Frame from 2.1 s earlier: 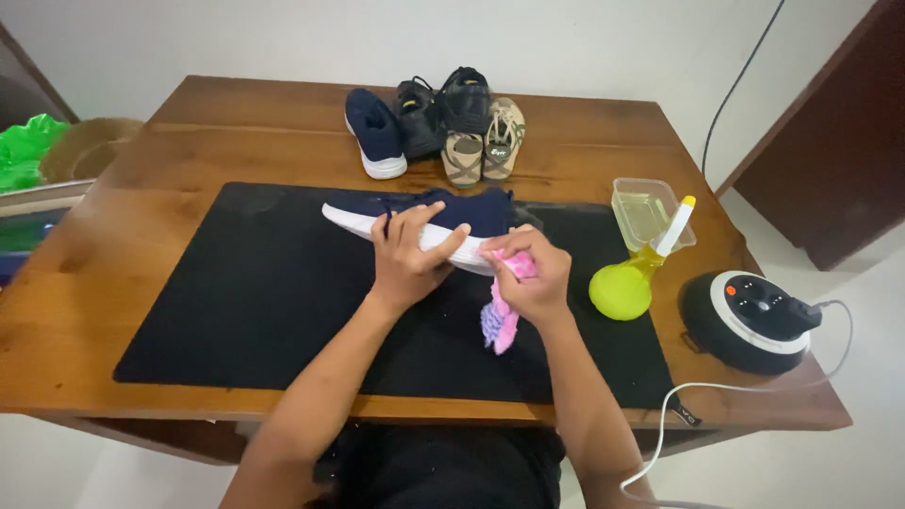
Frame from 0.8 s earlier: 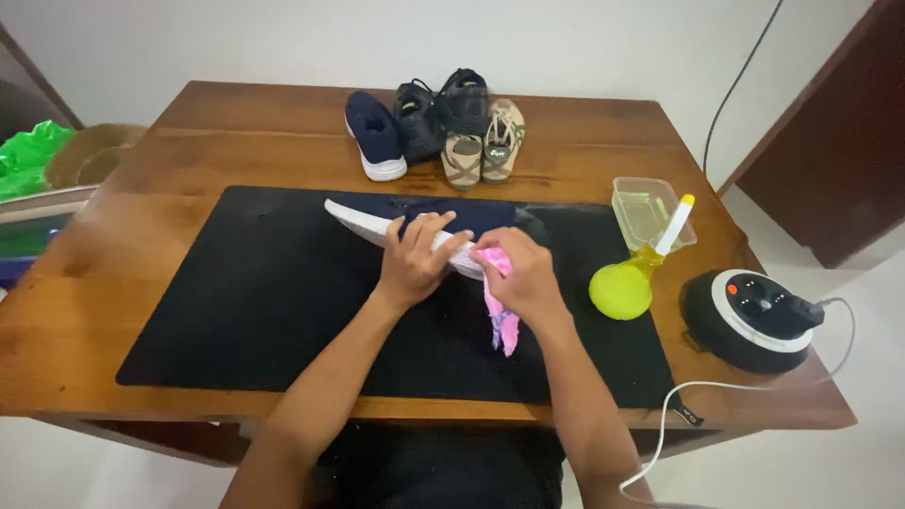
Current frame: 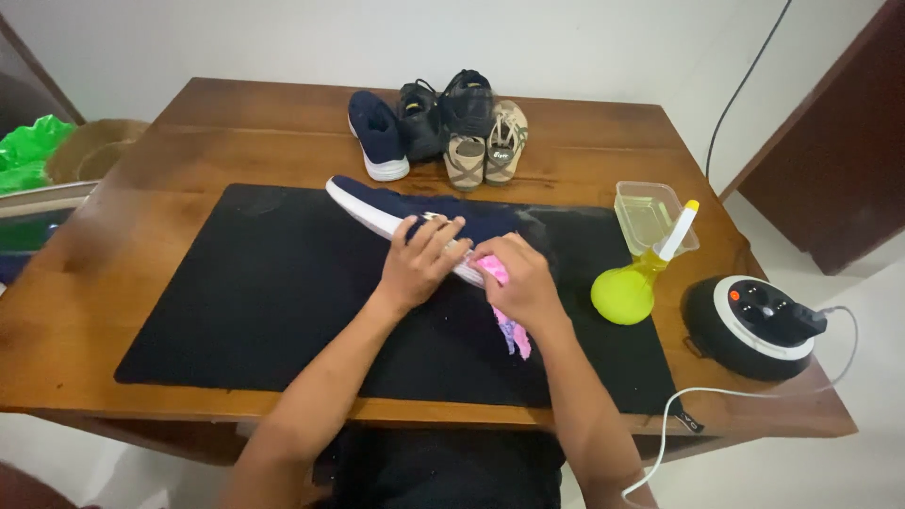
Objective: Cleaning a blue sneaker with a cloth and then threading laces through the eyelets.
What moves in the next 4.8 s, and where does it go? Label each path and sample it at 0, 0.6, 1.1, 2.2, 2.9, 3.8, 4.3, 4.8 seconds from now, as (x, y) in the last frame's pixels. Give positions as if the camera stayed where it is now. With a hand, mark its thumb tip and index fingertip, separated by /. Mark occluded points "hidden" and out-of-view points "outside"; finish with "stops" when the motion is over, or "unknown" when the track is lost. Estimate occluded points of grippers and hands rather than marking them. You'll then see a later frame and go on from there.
left hand: (462, 252)/(467, 240) (466, 249)/(471, 238) (467, 250)/(477, 240) (452, 243)/(464, 230) (447, 239)/(460, 225) (452, 259)/(450, 219) (458, 260)/(443, 216) (459, 246)/(472, 234)
right hand: (474, 258)/(474, 259) (472, 260)/(471, 259) (472, 258)/(473, 260) (476, 255)/(478, 259) (478, 249)/(486, 260) (497, 236)/(507, 251) (500, 240)/(518, 262) (473, 251)/(482, 264)

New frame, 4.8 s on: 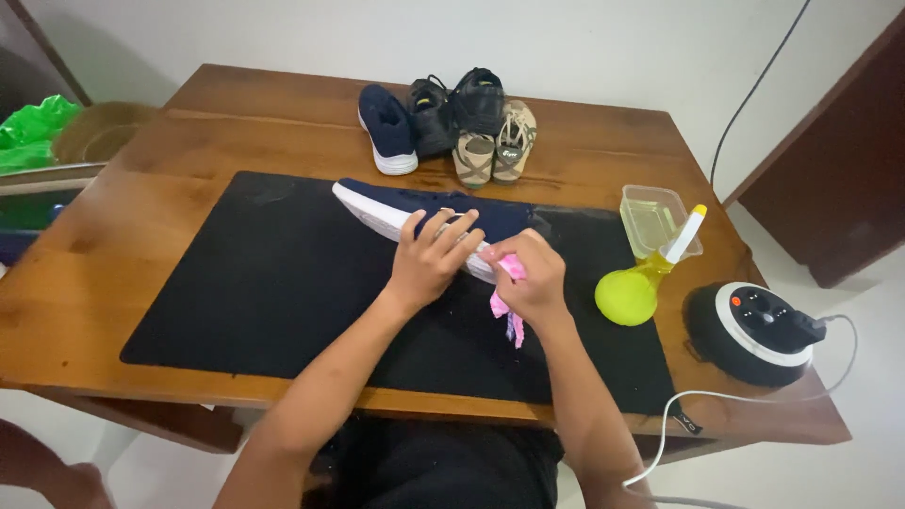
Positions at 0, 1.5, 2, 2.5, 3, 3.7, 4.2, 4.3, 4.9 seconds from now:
navy sneaker with white sole: (434, 223) (429, 213) (436, 225) (470, 208) (437, 213) (408, 198) (410, 185) (421, 192) (478, 215)
pink and purple cloth: (508, 294) (509, 286) (480, 308) (499, 307) (477, 306) (464, 287) (502, 294) (505, 310) (517, 316)
navy shoelace: hidden hidden hidden hidden (436, 181) (396, 161) (413, 162) (429, 168) (487, 211)
left hand: (468, 243)/(481, 231) (437, 234)/(443, 200) (458, 252)/(430, 219) (459, 252)/(414, 197) (449, 224)/(461, 222) (437, 221)/(433, 206) (423, 237)/(429, 212) (421, 239)/(432, 215) (476, 257)/(441, 188)
right hand: (483, 247)/(492, 261) (493, 241)/(506, 250) (495, 252)/(492, 235) (513, 245)/(525, 227) (470, 270)/(492, 240) (460, 262)/(496, 266) (536, 230)/(524, 252) (506, 232)/(496, 235) (511, 247)/(524, 236)

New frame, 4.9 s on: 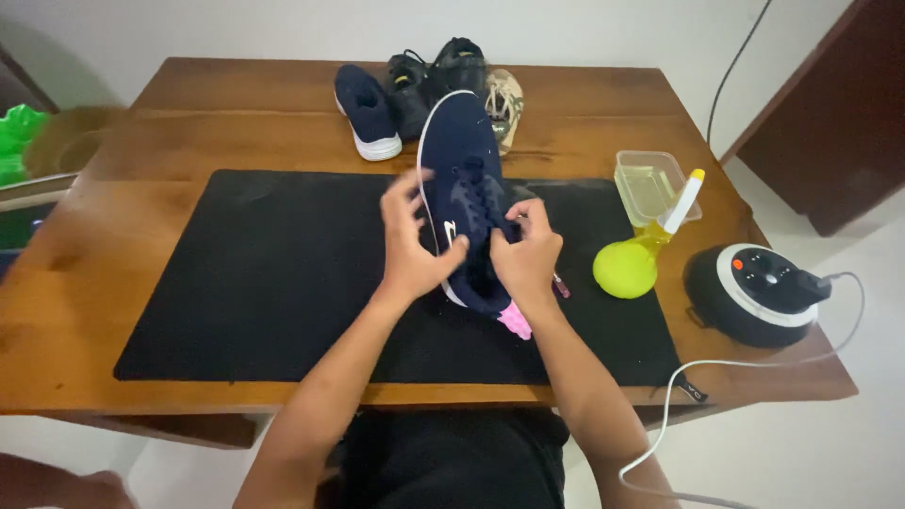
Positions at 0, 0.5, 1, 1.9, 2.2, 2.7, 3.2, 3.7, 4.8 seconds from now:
navy sneaker with white sole: (462, 198) (464, 203) (471, 211) (445, 280) stops
navy shoelace: (472, 192) (472, 214) (449, 220) (448, 248) (453, 250) (442, 230) (452, 229) (459, 251) (463, 229)
left hand: (464, 242)/(420, 174) (467, 238)/(464, 234) (368, 202)/(349, 200) (440, 262)/(438, 259) (435, 260)/(439, 259) (438, 217)/(431, 214) (447, 217)/(448, 202) (482, 268)/(482, 260) (458, 234)/(458, 223)
right hand: (500, 228)/(512, 216) (498, 232)/(511, 224) (504, 230)/(517, 228) (479, 237)/(497, 266) (488, 243)/(512, 254) (493, 215)/(501, 226) (527, 205)/(508, 206) (466, 240)/(508, 187) (474, 235)/(493, 206)

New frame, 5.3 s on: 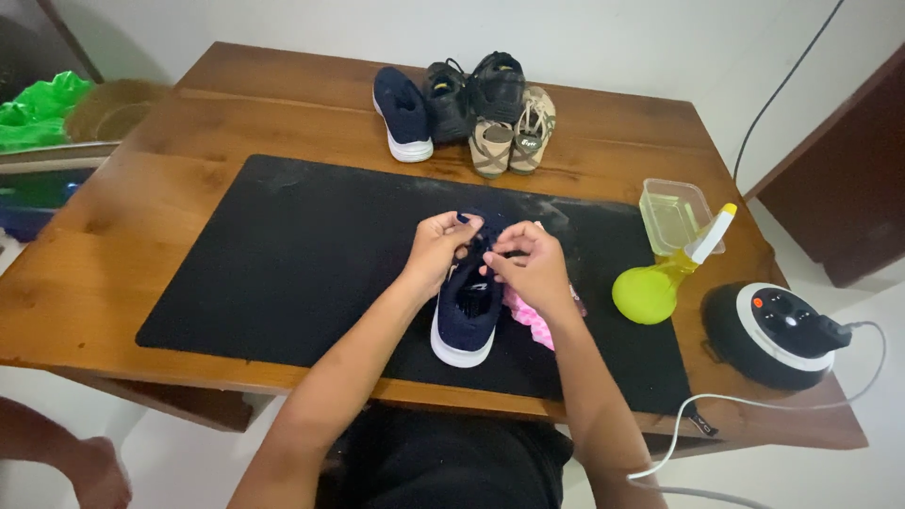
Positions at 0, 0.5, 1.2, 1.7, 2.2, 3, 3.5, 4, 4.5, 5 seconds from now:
left hand: (478, 226)/(480, 222) (487, 227)/(492, 222) (451, 201)/(462, 222) (452, 200)/(470, 215) (477, 211)/(491, 232) (471, 209)/(486, 226) (451, 199)/(467, 214) (414, 231)/(412, 229) (463, 256)/(473, 242) (450, 247)/(453, 251)
right hand: (483, 258)/(498, 241) (487, 249)/(489, 240) (486, 254)/(493, 232) (503, 251)/(506, 237) (485, 243)/(484, 235) (494, 247)/(508, 247) (570, 212)/(578, 233) (565, 251)/(582, 231) (503, 256)/(501, 250) (528, 273)/(525, 274)

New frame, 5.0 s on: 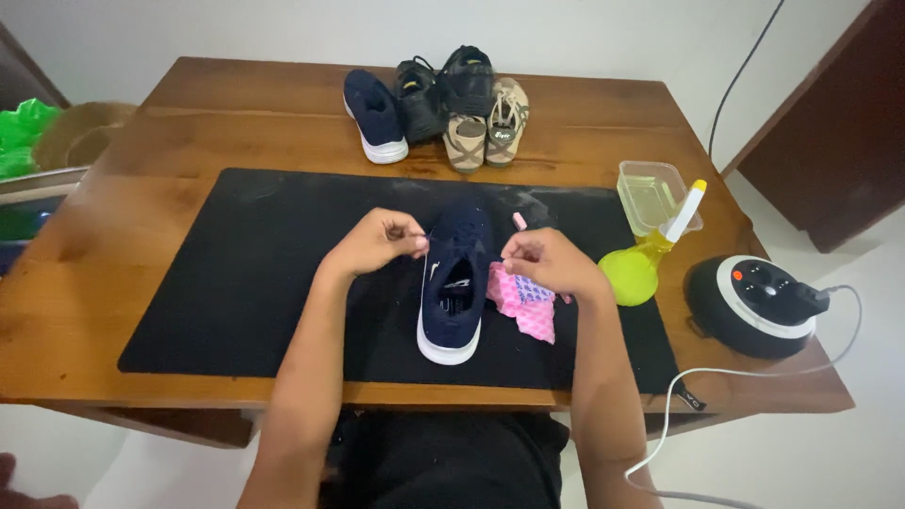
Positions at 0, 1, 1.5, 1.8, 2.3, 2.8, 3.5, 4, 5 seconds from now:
navy shoelace: (461, 252) (467, 234) (467, 238) (469, 234) (469, 231) (463, 238) (468, 241) (468, 239) (459, 249)
left hand: (426, 244)/(429, 248) (462, 232)/(467, 219) (467, 235)/(460, 218) (470, 238)/(469, 226) (468, 233)/(468, 223) (462, 233)/(463, 223) (466, 244)/(466, 235) (454, 241)/(457, 234) (423, 259)/(420, 255)
right hand: (507, 264)/(505, 265) (476, 231)/(472, 225) (473, 240)/(476, 229) (467, 237)/(471, 219) (466, 235)/(472, 228) (460, 245)/(468, 243) (475, 246)/(473, 234) (485, 232)/(480, 232) (502, 249)/(498, 245)

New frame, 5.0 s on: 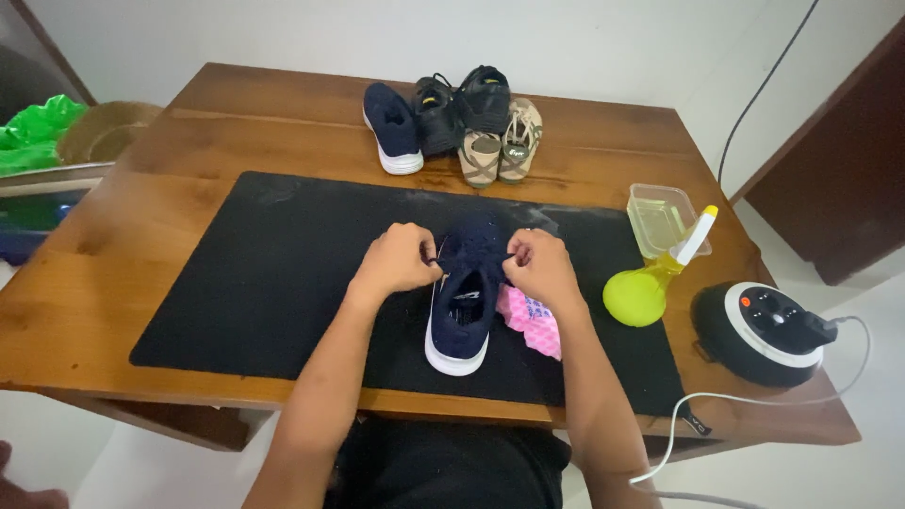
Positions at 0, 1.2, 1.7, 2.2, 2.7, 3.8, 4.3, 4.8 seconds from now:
left hand: (436, 269)/(432, 264) (421, 260)/(426, 253) (442, 250)/(439, 244) (457, 276)/(462, 271) (438, 280)/(442, 277) (442, 263)/(446, 248) (460, 281)/(464, 273) (443, 280)/(443, 279)
right hand: (512, 263)/(509, 258) (507, 271)/(504, 269) (511, 258)/(498, 242) (491, 270)/(484, 264) (499, 273)/(492, 268) (512, 264)/(501, 253) (496, 261)/(490, 261) (500, 272)/(500, 275)

